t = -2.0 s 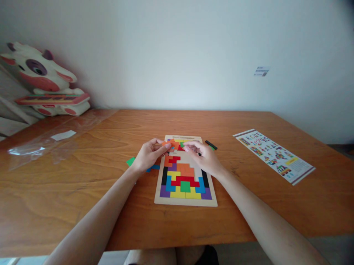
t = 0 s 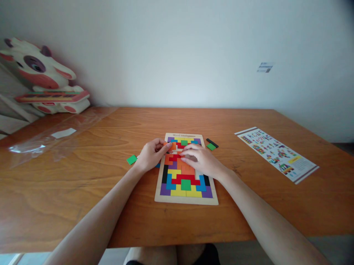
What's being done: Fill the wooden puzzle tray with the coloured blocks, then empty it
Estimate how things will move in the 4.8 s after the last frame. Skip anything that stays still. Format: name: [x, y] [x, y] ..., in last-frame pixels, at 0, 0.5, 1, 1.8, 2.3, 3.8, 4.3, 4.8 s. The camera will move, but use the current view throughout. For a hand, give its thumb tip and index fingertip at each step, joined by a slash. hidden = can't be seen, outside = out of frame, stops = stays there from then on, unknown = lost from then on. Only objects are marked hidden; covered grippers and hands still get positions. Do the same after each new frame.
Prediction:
orange puzzle block: hidden hidden [185, 149] [195, 146] [207, 136] [199, 141] stops
orange puzzle block: [173, 147] [180, 155] [177, 157] hidden hidden [168, 142] [170, 154] [168, 160]
left hand: [174, 146]/[168, 149] [175, 154]/[172, 154] [176, 156]/[173, 156] [179, 162]/[181, 160] [180, 162]/[179, 162] [167, 140]/[164, 139] [172, 149]/[169, 148] [170, 154]/[170, 155]
right hand: [183, 158]/[179, 157] [181, 160]/[180, 150] [184, 153]/[185, 153] [195, 143]/[192, 142] [209, 133]/[208, 130] [202, 139]/[201, 139] stops

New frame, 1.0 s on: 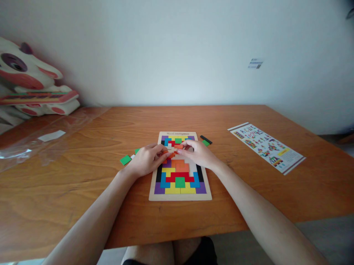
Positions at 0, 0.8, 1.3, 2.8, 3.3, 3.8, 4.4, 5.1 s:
orange puzzle block: [179, 146] [188, 143] [201, 133] [193, 139] stops
orange puzzle block: [171, 155] hidden hidden [162, 140] [164, 153] [163, 159] [162, 168] [162, 168]
left hand: [169, 154]/[167, 154] [172, 160]/[175, 158] [173, 160]/[173, 160] [159, 139]/[158, 137] [165, 148]/[163, 147] [164, 152]/[164, 154] [147, 148]/[145, 148] [150, 149]/[153, 146]
right hand: [178, 151]/[179, 151] [189, 140]/[186, 139] [203, 130]/[202, 127] [195, 136]/[194, 136] stops

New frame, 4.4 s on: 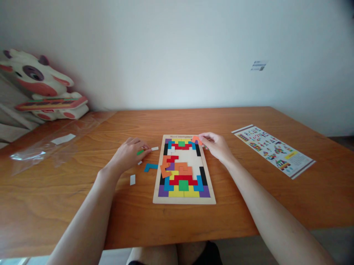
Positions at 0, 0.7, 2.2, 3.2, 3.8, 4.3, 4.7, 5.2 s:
orange puzzle block: [196, 139] [196, 140] [198, 138] [197, 138] [199, 136] [199, 138] [192, 144] [194, 155]
small white puzzle block: [155, 149] [154, 149] hidden hidden hidden hidden hidden [191, 148]
left hand: [151, 150]/[149, 150] [154, 152]/[156, 148] [187, 150]/[190, 151] [199, 161]/[196, 154] [197, 156]/[196, 150] [192, 153]/[194, 150] [188, 150]/[186, 142] [190, 157]/[192, 156]
right hand: [198, 137]/[198, 137] [198, 137]/[198, 138] [202, 135]/[200, 135] [201, 135]/[199, 136] [200, 135]/[200, 132] [201, 134]/[202, 133] [195, 142]/[196, 140] [194, 150]/[193, 150]

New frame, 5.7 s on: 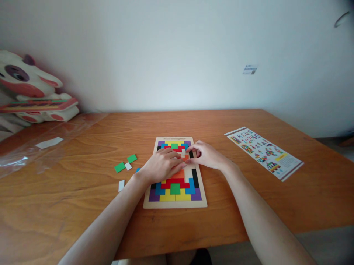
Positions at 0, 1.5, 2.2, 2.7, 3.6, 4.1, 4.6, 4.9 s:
blue L-shaped puzzle block: [138, 170] [138, 170] [139, 172] [139, 173] [171, 168] [142, 142] [147, 153] [148, 159]
left hand: [185, 165]/[184, 165] [152, 153]/[155, 150] [138, 177]/[136, 168] [137, 173]/[134, 172] [166, 166]/[170, 164] [144, 145]/[142, 141] [144, 153]/[144, 151] [145, 153]/[143, 156]
right hand: [186, 161]/[187, 153] [205, 132]/[204, 134] [199, 138]/[200, 139] [201, 138]/[200, 138] [172, 168]/[168, 159] [199, 136]/[198, 135] [203, 136]/[203, 134] [207, 136]/[206, 136]

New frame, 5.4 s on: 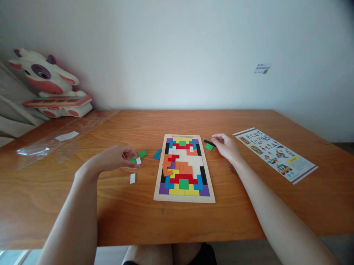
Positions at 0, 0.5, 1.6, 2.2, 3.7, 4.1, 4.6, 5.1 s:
small white puzzle block: [138, 160] [139, 158] [143, 157] [172, 151] [181, 152] [189, 145] [174, 150] [174, 149]
left hand: [140, 166]/[136, 163] [142, 164]/[137, 162] [145, 158]/[142, 158] [169, 150]/[168, 150] [176, 153]/[177, 153] [170, 153]/[171, 152] [170, 154]/[172, 153] [169, 154]/[173, 153]
right hand: [212, 138]/[211, 138] [211, 139]/[211, 138] [212, 136]/[212, 136] [188, 158]/[187, 158] [183, 156]/[181, 151] [192, 147]/[190, 145] [178, 151]/[174, 152] [178, 150]/[174, 150]

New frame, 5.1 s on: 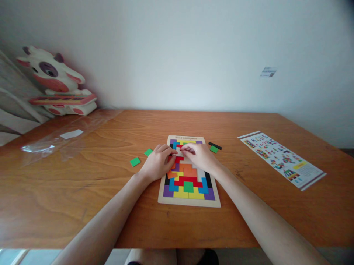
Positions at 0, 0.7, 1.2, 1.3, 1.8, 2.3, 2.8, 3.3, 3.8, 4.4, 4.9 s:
orange puzzle block: [172, 174] [172, 174] [172, 174] [172, 174] [172, 174] [172, 174] [172, 174] [171, 170] [171, 161] [180, 156] [188, 154]
red T-shaped puzzle block: [179, 159] [178, 159] [178, 158] [178, 158] [190, 140] [199, 135] [214, 137] [215, 139] [213, 141] [216, 142] [216, 142]
left hand: [174, 156]/[178, 155] [169, 158]/[179, 155] [169, 157]/[178, 155] [169, 158]/[178, 155] [171, 154]/[177, 146] [173, 154]/[177, 146] [170, 152]/[173, 147] [177, 175]/[178, 162] [174, 165]/[174, 153] [183, 164]/[181, 152] [176, 155]/[178, 150]
right hand: [183, 152]/[178, 151] [180, 160]/[184, 160] [182, 161]/[183, 159] [182, 161]/[184, 160] [194, 143]/[196, 144] [202, 137]/[203, 136] [218, 137]/[217, 137] [219, 138]/[218, 138] [217, 139]/[218, 139] [183, 155]/[177, 150] [186, 149]/[189, 148]

